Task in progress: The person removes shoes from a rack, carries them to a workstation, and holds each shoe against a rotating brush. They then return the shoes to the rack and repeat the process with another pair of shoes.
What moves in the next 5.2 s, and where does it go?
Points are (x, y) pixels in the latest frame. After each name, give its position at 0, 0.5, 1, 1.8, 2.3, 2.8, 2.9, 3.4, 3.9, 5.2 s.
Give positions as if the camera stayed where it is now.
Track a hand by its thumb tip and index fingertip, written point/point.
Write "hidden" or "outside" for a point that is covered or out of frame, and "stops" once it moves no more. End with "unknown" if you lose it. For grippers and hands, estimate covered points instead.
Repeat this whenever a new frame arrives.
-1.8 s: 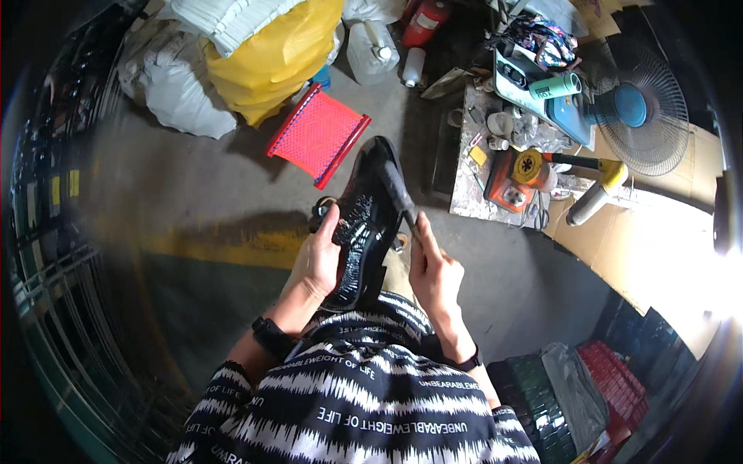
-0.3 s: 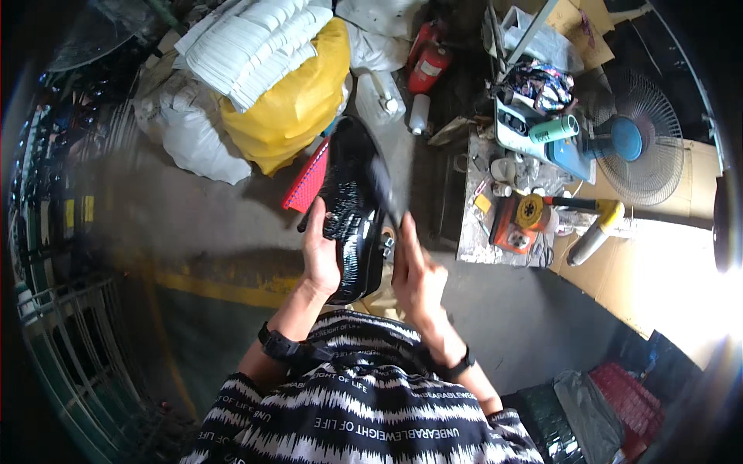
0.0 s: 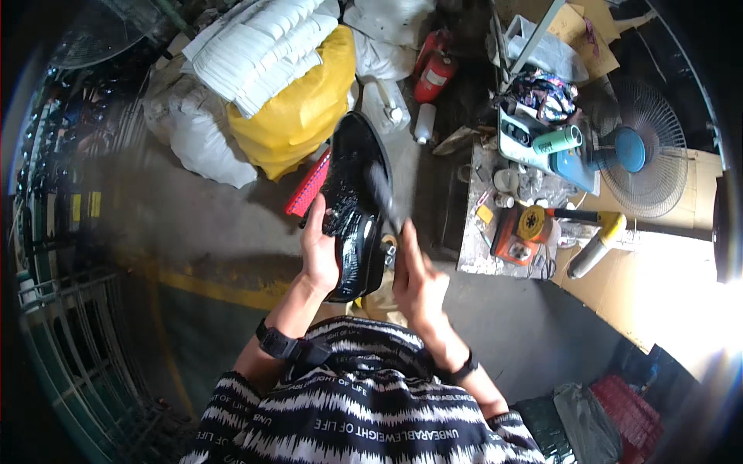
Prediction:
glossy black loafer: (354, 206) (348, 196) (351, 192) (360, 200) (373, 197) (372, 192) (378, 194) (383, 211) (387, 193) (214, 280)
long-handled shoe brush: (388, 203) (375, 214) (390, 175) (390, 204) (403, 181) (397, 205) (404, 178) (508, 202) (552, 183) hidden
left hand: (318, 194)/(359, 187) (306, 188)/(349, 177) (313, 189)/(346, 175) (324, 193)/(355, 181) (338, 188)/(367, 182) (340, 187)/(371, 181) (344, 186)/(373, 182) (355, 198)/(374, 200) (352, 192)/(371, 189) (185, 304)/(187, 297)
right hand: (403, 250)/(410, 217) (406, 256)/(407, 224) (405, 230)/(411, 196) (410, 238)/(413, 208) (416, 238)/(421, 207) (422, 236)/(428, 205) (421, 226)/(427, 193) (494, 214)/(504, 206) (510, 191)/(521, 189) (247, 263)/(256, 267)

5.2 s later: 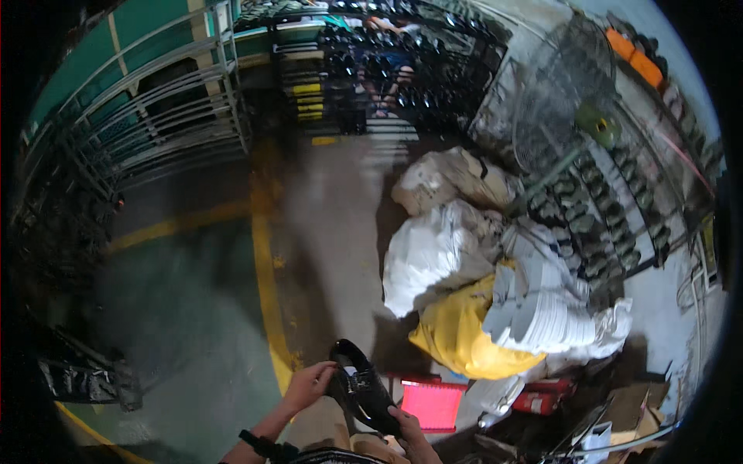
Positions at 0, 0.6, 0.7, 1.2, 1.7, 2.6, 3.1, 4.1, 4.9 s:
glossy black loafer: (363, 389) (437, 204) (435, 194) (415, 131) (429, 95) (458, 71) (459, 63) (458, 62) (452, 53)
left hand: (332, 374)/(334, 369) (293, 269)/(298, 274) (294, 263)/(298, 269) (272, 219)/(275, 228) (279, 142)/(280, 149) (351, 103)/(350, 110) (344, 102)/(344, 107) (349, 106)/(348, 111) (342, 114)/(341, 120)
right hand: (391, 410)/(383, 411) (455, 240)/(434, 241) (453, 225)/(433, 226) (427, 146)/(415, 150) (435, 104)/(428, 110) (461, 78)/(466, 83) (466, 72)/(476, 77) (463, 61)/(467, 69) (437, 56)/(443, 64)

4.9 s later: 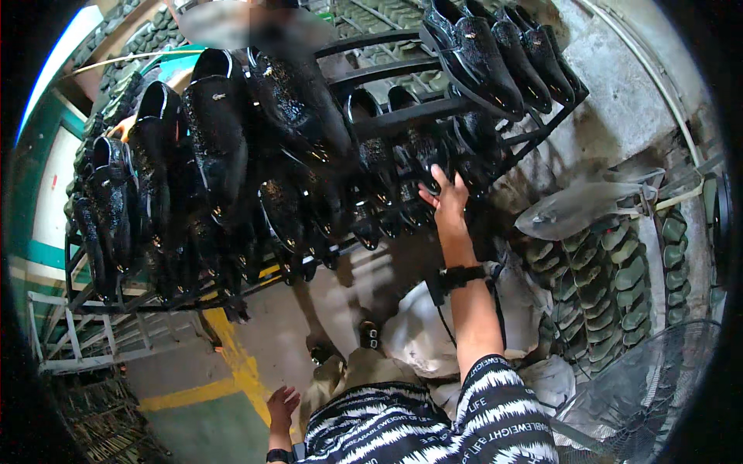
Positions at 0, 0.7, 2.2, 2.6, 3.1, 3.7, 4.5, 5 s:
glossy black loafer: (423, 139) (453, 229) (420, 150) (420, 150) (420, 150) (420, 150) hidden hidden
left hand: (281, 391)/(285, 388) (274, 378)/(278, 376) (283, 394)/(286, 390) (291, 414)/(295, 410) (283, 409)/(287, 404) (279, 437)/(283, 434) (314, 337)/(318, 338) (327, 273)/(329, 266)
right hand: (435, 168)/(450, 167) (484, 295)/(492, 262) (462, 171)/(454, 182) (400, 352)/(399, 346) (424, 317)/(424, 316) (374, 386)/(375, 384) (420, 308)/(415, 309) (416, 260)/(416, 259)

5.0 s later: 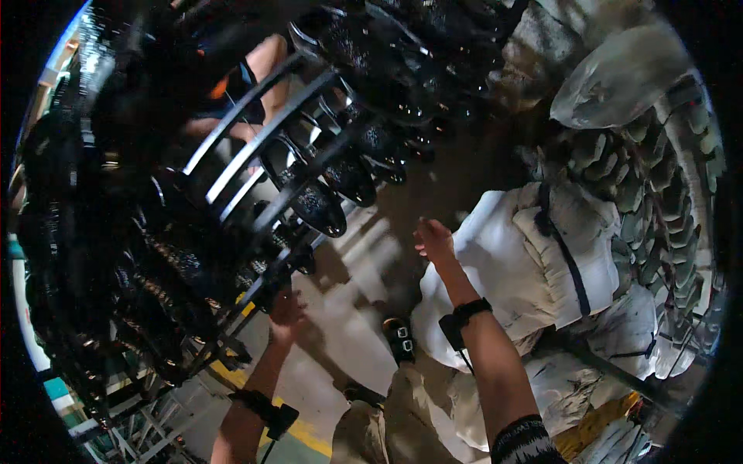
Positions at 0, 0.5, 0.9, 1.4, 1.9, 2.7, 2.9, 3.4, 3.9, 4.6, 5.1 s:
glossy black textured loafer: (345, 168) (345, 168) (345, 168) (361, 193) (368, 272) (435, 417) outside outside hidden hidden hidden
black loafer with silver emblem: (310, 196) (310, 196) (328, 194) (347, 229) (328, 292) outside outside outside outside outside outside
left hand: (292, 302)/(295, 287) (297, 222)/(272, 206) (312, 171)/(296, 151) (338, 205)/(326, 201) (368, 306)/(359, 299) (311, 451)/(309, 442) outside outside outside outside outside
right hand: (426, 224)/(425, 223) (391, 183)/(418, 171) (401, 167)/(426, 162) (397, 193)/(408, 185) (402, 314)/(412, 283) (443, 446)/(436, 414) outside/(440, 442) outside outside outside outside

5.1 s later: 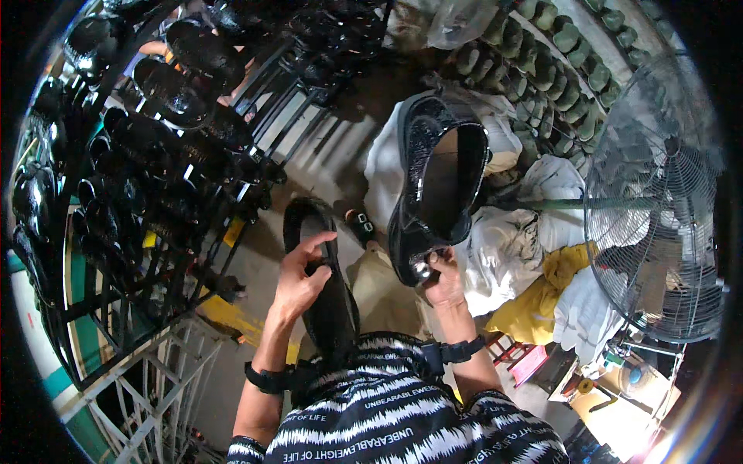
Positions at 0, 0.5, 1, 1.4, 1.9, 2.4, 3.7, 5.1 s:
glossy black textured loafer: (432, 188) (432, 197) (356, 157) (307, 105) (285, 83) (285, 83) hidden hidden
black loafer with silver emblem: (322, 281) (349, 215) (321, 253) (317, 245) (308, 230) (311, 208) (379, 206) (513, 429)
pair of black loafers: hidden hidden hidden hidden hidden hidden (279, 231) (482, 372)
left hand: (328, 273)/(333, 239) (366, 285)/(380, 270) (334, 263)/(332, 253) (327, 258)/(322, 251) (316, 239)/(310, 232) (301, 206)/(295, 199) (262, 225)/(257, 226) (482, 364)/(476, 365)
right hand: (428, 257)/(431, 227) (447, 241)/(432, 231) (383, 182)/(392, 169) (326, 122)/(338, 115) (303, 113)/(318, 105) (340, 230)/(343, 209) (392, 229)/(400, 214) (507, 441)/(505, 436)

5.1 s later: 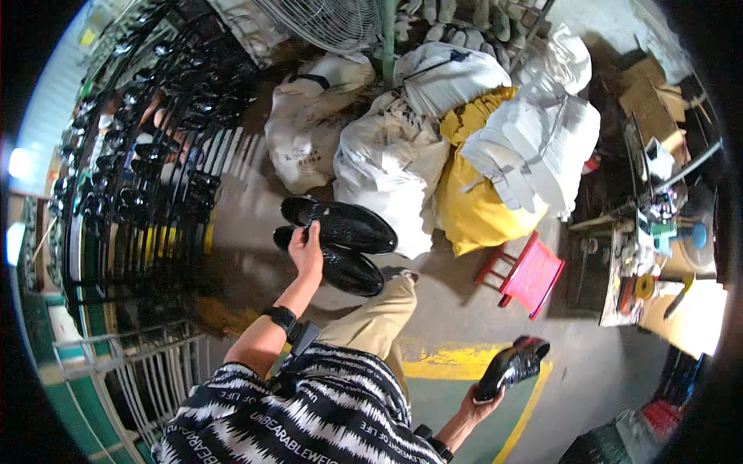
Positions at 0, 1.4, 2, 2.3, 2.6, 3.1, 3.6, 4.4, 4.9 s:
black loafer with silver emblem: (511, 368) (644, 337) (648, 332) (641, 335) (647, 333) (643, 332) (623, 334) (634, 307) (634, 312)
pair of black loafers: (337, 244) (546, 327) (573, 324) (569, 326) (565, 328) (570, 331) (591, 327) (608, 342) (589, 356)
left hand: (316, 224)/(316, 233) (553, 308)/(540, 309) (580, 309)/(571, 313) (576, 311)/(567, 314) (573, 313)/(563, 316) (577, 317)/(569, 320) (595, 319)/(590, 316) (610, 323)/(608, 311) (598, 326)/(583, 320)
right hand: (505, 389)/(501, 382) (640, 346)/(637, 345) (645, 343)/(642, 341) (637, 344)/(638, 349) (640, 341)/(645, 349) (640, 340)/(640, 347) (625, 356)/(620, 348) (630, 338)/(639, 323) (631, 351)/(637, 329)

